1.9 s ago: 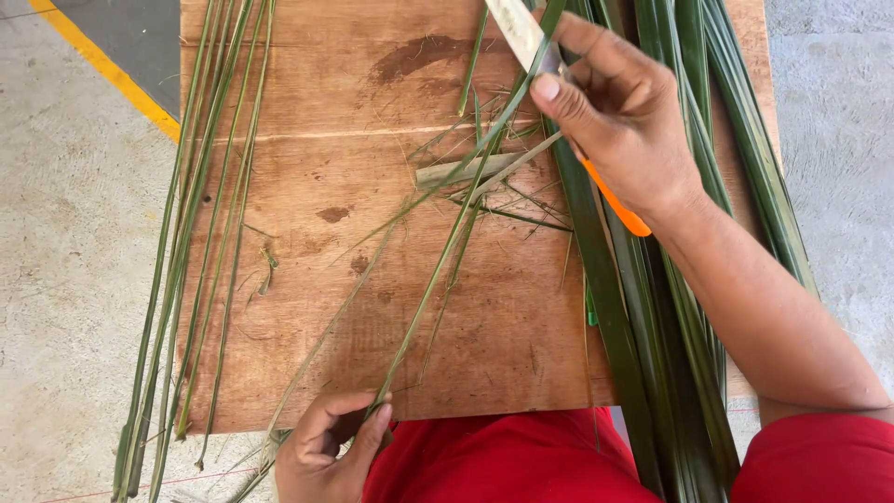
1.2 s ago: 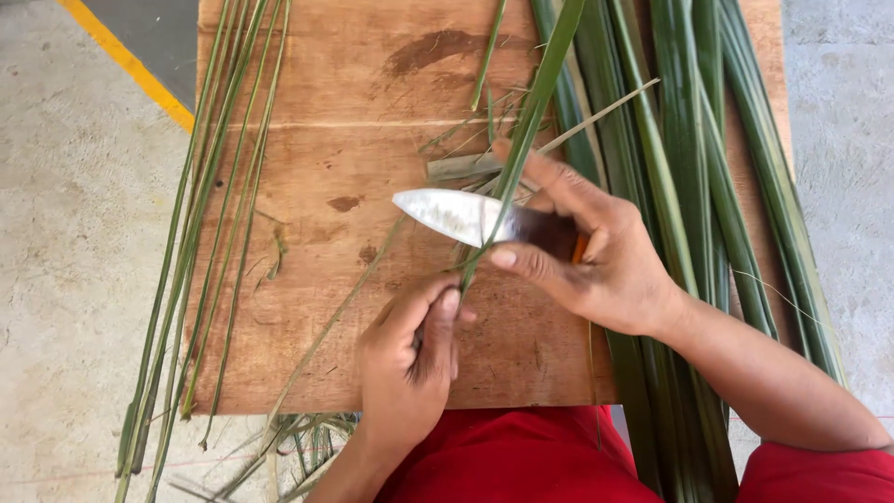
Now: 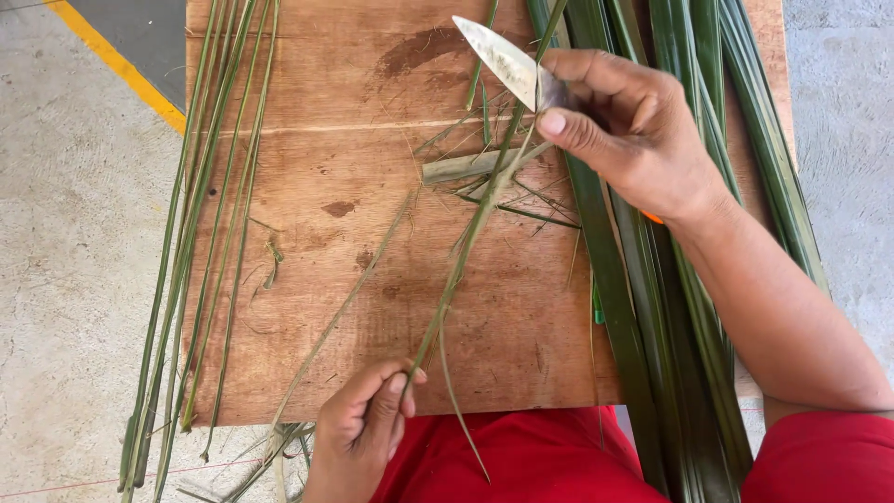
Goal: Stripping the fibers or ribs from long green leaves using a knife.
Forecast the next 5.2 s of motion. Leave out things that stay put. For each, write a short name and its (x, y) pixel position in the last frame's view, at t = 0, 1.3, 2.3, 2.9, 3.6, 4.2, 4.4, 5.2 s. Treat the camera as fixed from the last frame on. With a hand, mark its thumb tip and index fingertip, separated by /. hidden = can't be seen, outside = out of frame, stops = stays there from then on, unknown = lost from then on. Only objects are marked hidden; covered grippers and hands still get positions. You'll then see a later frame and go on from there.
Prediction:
knife with orange handle: (556, 103) (504, 262) (507, 264) (519, 153) (508, 181) (523, 139) (564, 76) (541, 139)
long green palm leaf with rib: (483, 212) (497, 208) (485, 214) (475, 213) (472, 192) (480, 208) (502, 202) (488, 152)
left hand: (406, 382)/(426, 375) (456, 283)/(473, 304) (444, 286)/(459, 309) (419, 357)/(434, 378) (446, 268)/(455, 236) (436, 330)/(454, 328) (432, 372)/(444, 359) (461, 216)/(446, 163)
right hand: (545, 126)/(537, 70) (492, 306)/(460, 187) (489, 294)/(470, 224) (507, 185)/(499, 111) (487, 214)/(482, 117) (501, 172)/(503, 83) (536, 105)/(545, 16) (516, 177)/(540, 45)

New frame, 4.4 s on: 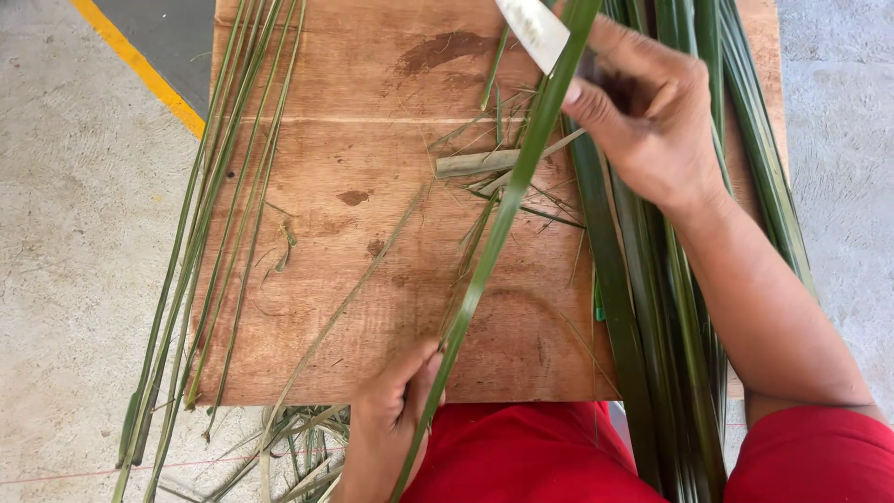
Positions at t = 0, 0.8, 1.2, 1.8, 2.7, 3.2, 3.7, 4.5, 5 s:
knife with orange handle: (580, 73) (557, 131) (541, 168) (560, 105) hidden hidden (583, 56) (615, 129) (605, 123)
long green palm leaf with rib: (514, 193) (507, 140) (521, 160) (515, 155) (449, 185) (392, 180) (196, 170) (486, 138) (521, 177)
left hand: (437, 359)/(448, 347) (479, 199)/(469, 145) (490, 217)/(513, 240) (470, 276)/(483, 306) (364, 442)/(361, 467) (312, 467)/(317, 489) (220, 326)/(253, 319) (451, 201)/(474, 191) (439, 292)/(466, 293)
right hand: (552, 99)/(564, 16) (531, 166)/(560, 40) (516, 205)/(525, 76) (541, 139)/(548, 39) unknown

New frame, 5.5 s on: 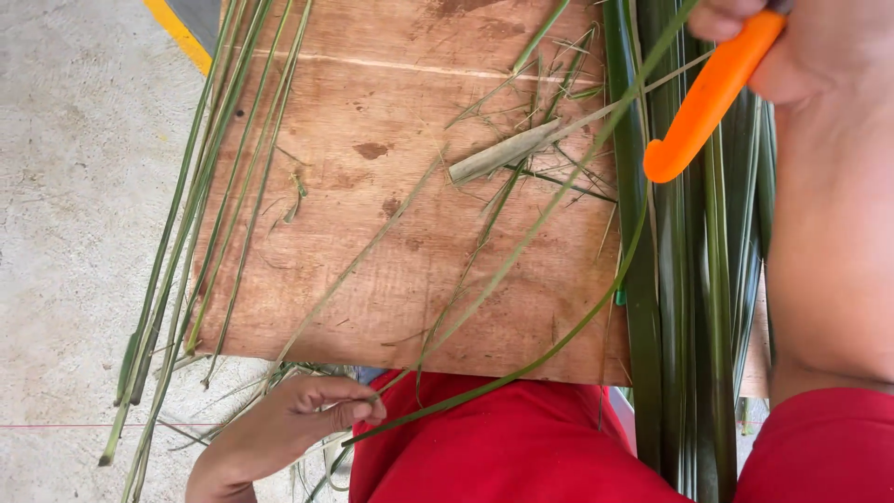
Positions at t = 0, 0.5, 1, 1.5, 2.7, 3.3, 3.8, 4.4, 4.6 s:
knife with orange handle: (639, 85) (629, 78) (732, 38) (741, 46) (577, 192) (518, 211) (537, 229) (533, 221) (532, 221)
long green palm leaf with rib: (556, 203) (490, 206) (516, 160) (555, 153) (519, 177) (498, 150) (522, 161) (520, 157) (518, 154)
left hand: (365, 404)/(378, 409) (328, 452)/(338, 464) (424, 322)/(446, 322) (470, 276)/(494, 264) (468, 267)/(493, 262) (471, 232)/(489, 229) (490, 239)/(500, 241) (499, 239)/(502, 223) (494, 234)/(507, 230)

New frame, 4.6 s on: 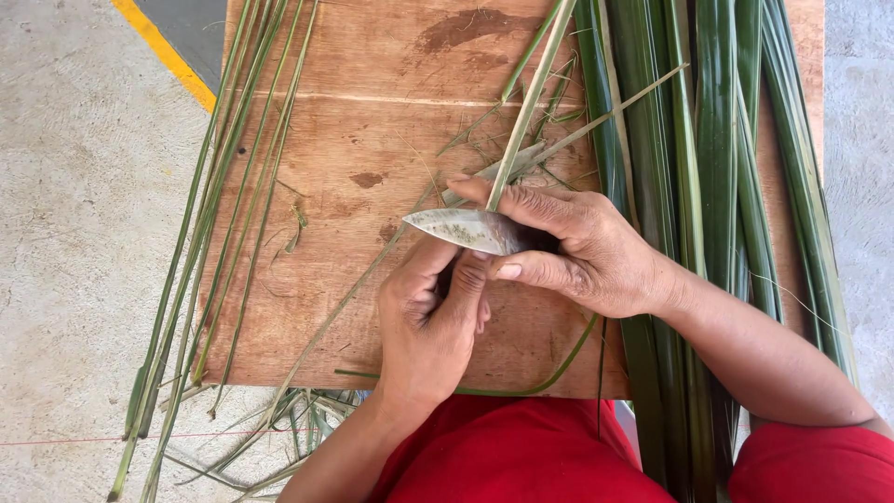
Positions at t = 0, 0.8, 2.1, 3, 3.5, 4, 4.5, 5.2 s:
knife with orange handle: (520, 236) (539, 213) (507, 239) (549, 176) (588, 92) (660, 56) (507, 248) (524, 233)
long green palm leaf with rib: (504, 173) (522, 170) (500, 196) (482, 213) (492, 218) (464, 199) (471, 193) (491, 190)
left hand: (484, 250)/(497, 245) (485, 272)/(492, 251) (453, 263)/(452, 238) (446, 287)/(438, 260) (411, 353)/(400, 327) (359, 379)/(352, 359) (430, 288)/(452, 285) (455, 274)/(458, 256)
right hand: (497, 287)/(465, 183) (519, 255)/(506, 131) (483, 279)/(466, 199) (506, 216)/(515, 132) (553, 126)/(566, 36) (628, 45)/outside (498, 295)/(475, 160) (482, 276)/(475, 175)

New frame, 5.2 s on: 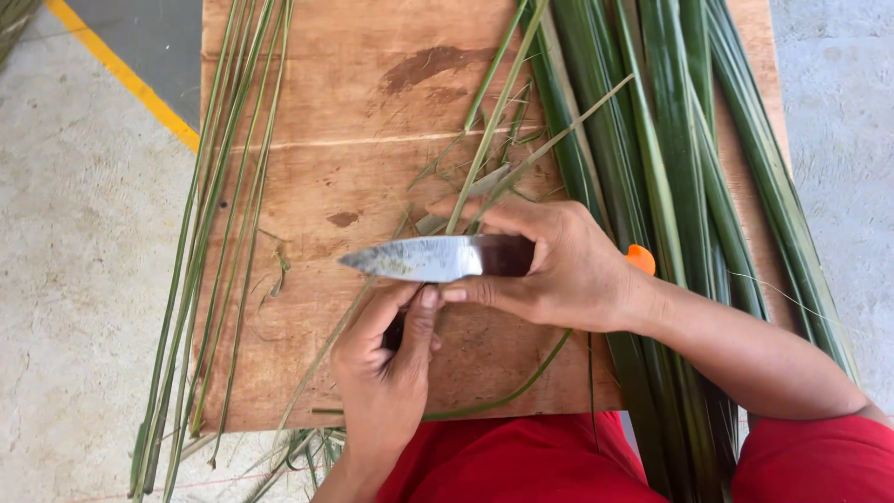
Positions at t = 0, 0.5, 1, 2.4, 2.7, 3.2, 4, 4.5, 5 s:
knife with orange handle: (489, 256) (537, 146) (554, 110) (508, 185) (516, 174) (524, 173) (508, 234) (513, 196) (533, 143)
long green palm leaf with rib: (455, 217) (466, 207) (431, 237) (450, 222) (447, 225) (468, 236) (473, 207) (457, 231) (465, 226)
left hand: (432, 300)/(434, 282) (406, 346)/(418, 331) (343, 445)/(353, 435) (403, 349)/(415, 323) (397, 371)/(411, 350) (387, 392)/(396, 367) (449, 294)/(445, 262) (430, 325)/(436, 295) (418, 363)/(421, 333)
right hand: (453, 302)/(436, 205) (504, 193)/(493, 105) (527, 134)/(505, 56) (482, 234)/(460, 133) (488, 212)/(467, 117) (499, 205)/(469, 107) (479, 283)/(449, 190) (487, 243)/(462, 142) (509, 182)/(497, 110)

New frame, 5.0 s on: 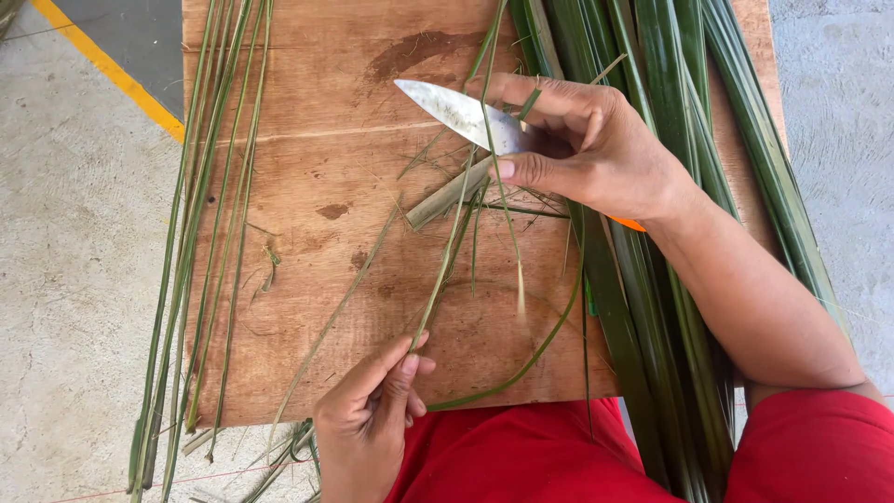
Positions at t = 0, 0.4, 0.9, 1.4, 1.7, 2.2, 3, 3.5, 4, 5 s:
knife with orange handle: (522, 138) (529, 120) (533, 103) (515, 156) (518, 144) (525, 125) (566, 75) (606, 77) (576, 80) (592, 116)
long green palm leaf with rib: (457, 224) (461, 222) (476, 237) (440, 193) (481, 208) (483, 208) (457, 216) (387, 267) (285, 231) (514, 204)
left hand: (413, 362)/(416, 332) (404, 396)/(406, 371) (397, 408)/(402, 384) (435, 268)/(457, 238) (465, 289)/(477, 257) (453, 340)/(464, 309) (369, 428)/(381, 405) (277, 472)/(292, 457) (277, 475)/(295, 453) (458, 325)/(476, 331)
right hand: (499, 178)/(485, 106) (506, 145)/(498, 107) (510, 130)/(499, 59) (495, 198)/(477, 110) (497, 192)/(487, 91) (504, 163)/(495, 76) (536, 84)/(552, 49) (575, 38)/(588, 57) (562, 59)/(577, 72) (541, 124)/(509, 127)

